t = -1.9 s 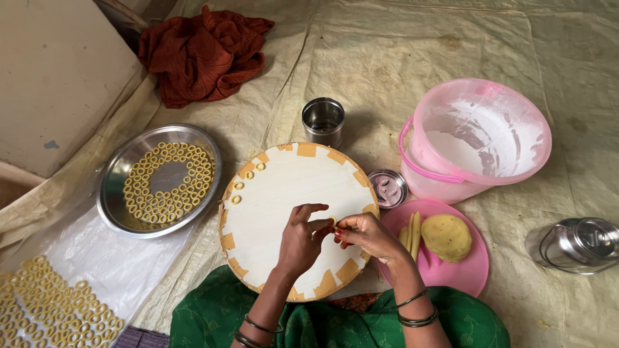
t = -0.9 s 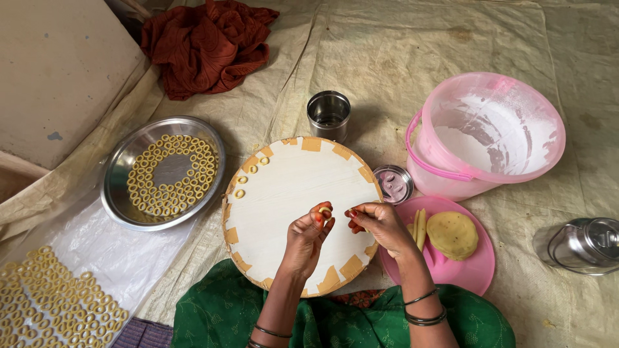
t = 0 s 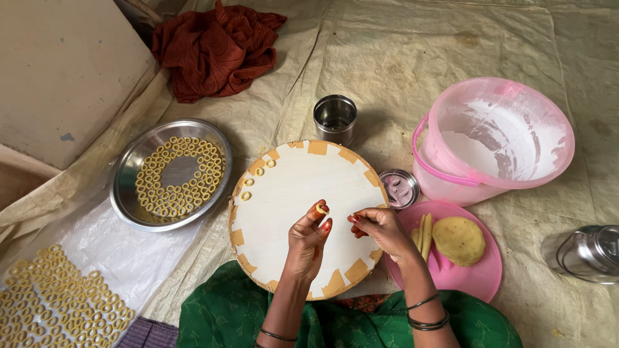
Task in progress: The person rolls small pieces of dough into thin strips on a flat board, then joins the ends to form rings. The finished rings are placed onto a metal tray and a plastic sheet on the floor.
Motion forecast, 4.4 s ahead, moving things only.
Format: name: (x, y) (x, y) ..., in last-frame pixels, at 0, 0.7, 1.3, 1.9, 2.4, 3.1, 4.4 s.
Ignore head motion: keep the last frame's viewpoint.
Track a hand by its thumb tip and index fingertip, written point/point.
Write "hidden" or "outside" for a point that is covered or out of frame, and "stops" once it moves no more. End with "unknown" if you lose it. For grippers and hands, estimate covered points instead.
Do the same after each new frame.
small yellow dough ring: (321, 208) (318, 214) (297, 213) (287, 201) (278, 190) stops
small yellow dough ring: hidden hidden hidden (350, 217) (344, 225) (345, 223) (333, 215)
left hand: (331, 227)/(328, 211) (312, 212)/(321, 214) (297, 218)/(297, 215) (276, 194)/(279, 190) (341, 231)/(345, 218) (337, 234)/(337, 232) (332, 223)/(337, 215)
right hand: (352, 219)/(349, 223) (350, 219)/(348, 223) (350, 222)/(348, 224) (355, 222)/(348, 218) (353, 235)/(345, 207) (351, 227)/(348, 217) (340, 225)/(343, 214)

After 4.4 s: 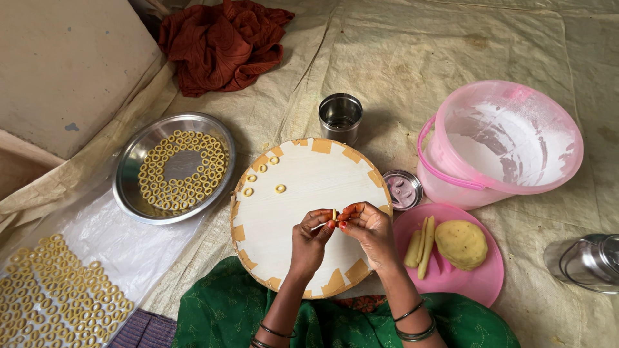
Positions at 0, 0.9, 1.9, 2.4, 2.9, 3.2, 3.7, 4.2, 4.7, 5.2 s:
small yellow dough ring: (335, 215) (335, 221) (326, 229) (330, 219) (333, 221) (334, 222) (335, 221) (335, 221) (333, 217) (337, 216)
left hand: (334, 223)/(338, 215) (330, 224)/(336, 224) (317, 216)/(329, 223) (317, 214)/(334, 215) (332, 227)/(336, 222) (328, 229)/(333, 223) (327, 229)/(332, 225) (331, 229)/(331, 223) (328, 223)/(327, 217) (333, 220)/(331, 215)
right hand: (341, 225)/(345, 214) (359, 215)/(358, 210) (357, 215)/(356, 210) (357, 214)/(354, 209) (342, 218)/(329, 217) (345, 217)/(330, 217) (344, 218)/(330, 214) (341, 226)/(331, 213) (339, 225)/(334, 213) (342, 221)/(340, 213)

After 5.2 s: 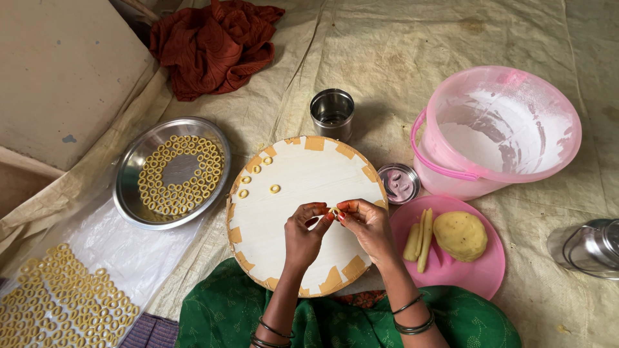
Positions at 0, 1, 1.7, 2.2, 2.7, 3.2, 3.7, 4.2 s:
small yellow dough ring: (335, 211) (337, 223) (329, 222) (319, 212) (327, 211) stops
small yellow dough ring: (246, 180) (246, 180) (287, 199) (317, 213) (335, 221) (334, 224) (336, 224) (332, 243)
left hand: (331, 215)/(330, 210) (315, 220)/(314, 215) (261, 181)/(259, 179) (313, 218)/(317, 210) (335, 227)/(331, 217) (332, 226)/(330, 213) (336, 227)/(333, 222) (320, 241)/(320, 232)
right hand: (341, 215)/(339, 208) (347, 222)/(344, 214) (338, 223)/(336, 217) (336, 210)/(329, 202) (341, 221)/(337, 212) (340, 222)/(336, 214) (340, 226)/(335, 220) (348, 231)/(342, 225)

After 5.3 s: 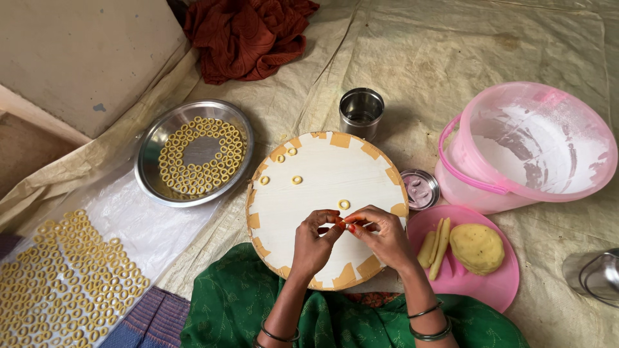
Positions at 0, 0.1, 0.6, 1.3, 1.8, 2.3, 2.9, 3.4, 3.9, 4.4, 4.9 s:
small yellow dough ring: (347, 226) (346, 227) (350, 226) (347, 222) (349, 222) (353, 225) (359, 230) (270, 241) (155, 246) (125, 245) (118, 248)
left hand: (342, 226)/(343, 223) (339, 226)/(342, 221) (346, 229)/(346, 232) (347, 225)/(342, 220) (343, 222)/(345, 221) (327, 219)/(328, 217) (218, 224)/(219, 224) (191, 254)/(178, 247) (200, 255)/(182, 250) stops
right hand: (351, 226)/(345, 221) (352, 227)/(346, 221) (353, 225)/(353, 217) (352, 226)/(352, 216) (352, 224)/(351, 215) (356, 228)/(352, 218) (366, 229)/(360, 222) (277, 237)/(275, 233) (160, 245)/(158, 242) (127, 245)/(125, 243) (127, 241)/(117, 238)

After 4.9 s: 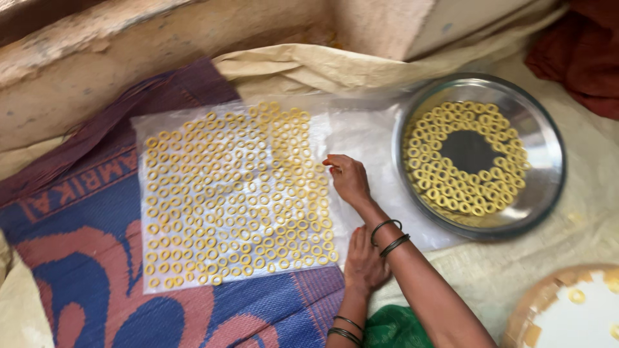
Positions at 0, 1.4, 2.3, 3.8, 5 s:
small yellow dough ring: (577, 296) (497, 252) (326, 159) (326, 162) hidden
left hand: (391, 254)/(381, 229) (397, 252)/(382, 229) (395, 258)/(385, 231) (400, 261)/(395, 233) (404, 255)/(388, 231)
right hand: (332, 169)/(326, 157) (504, 259)/(504, 249) (331, 157)/(330, 151) (332, 163)/(328, 155) (530, 285)/(532, 273)

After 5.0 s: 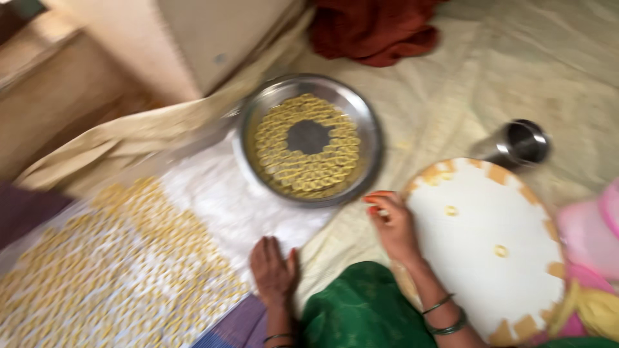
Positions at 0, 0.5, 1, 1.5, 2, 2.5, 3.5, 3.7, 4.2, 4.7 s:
small yellow dough ring: (452, 211) (446, 210) (359, 214) (188, 213) (176, 212) (176, 211) hidden hidden hidden hidden
small yellow dough ring: (432, 180) (432, 180) (432, 180) (432, 180) (432, 180) (432, 180) (432, 180) (431, 180) (322, 201) (178, 202)
right hand: (369, 209)/(365, 200) (451, 215)/(451, 203) (365, 215)/(363, 209) (195, 212)/(192, 206) (182, 210)/(179, 207) (189, 205)/(185, 207) (433, 181)/(432, 172) (427, 185)/(423, 174) (331, 198)/(328, 194) (181, 201)/(182, 196)

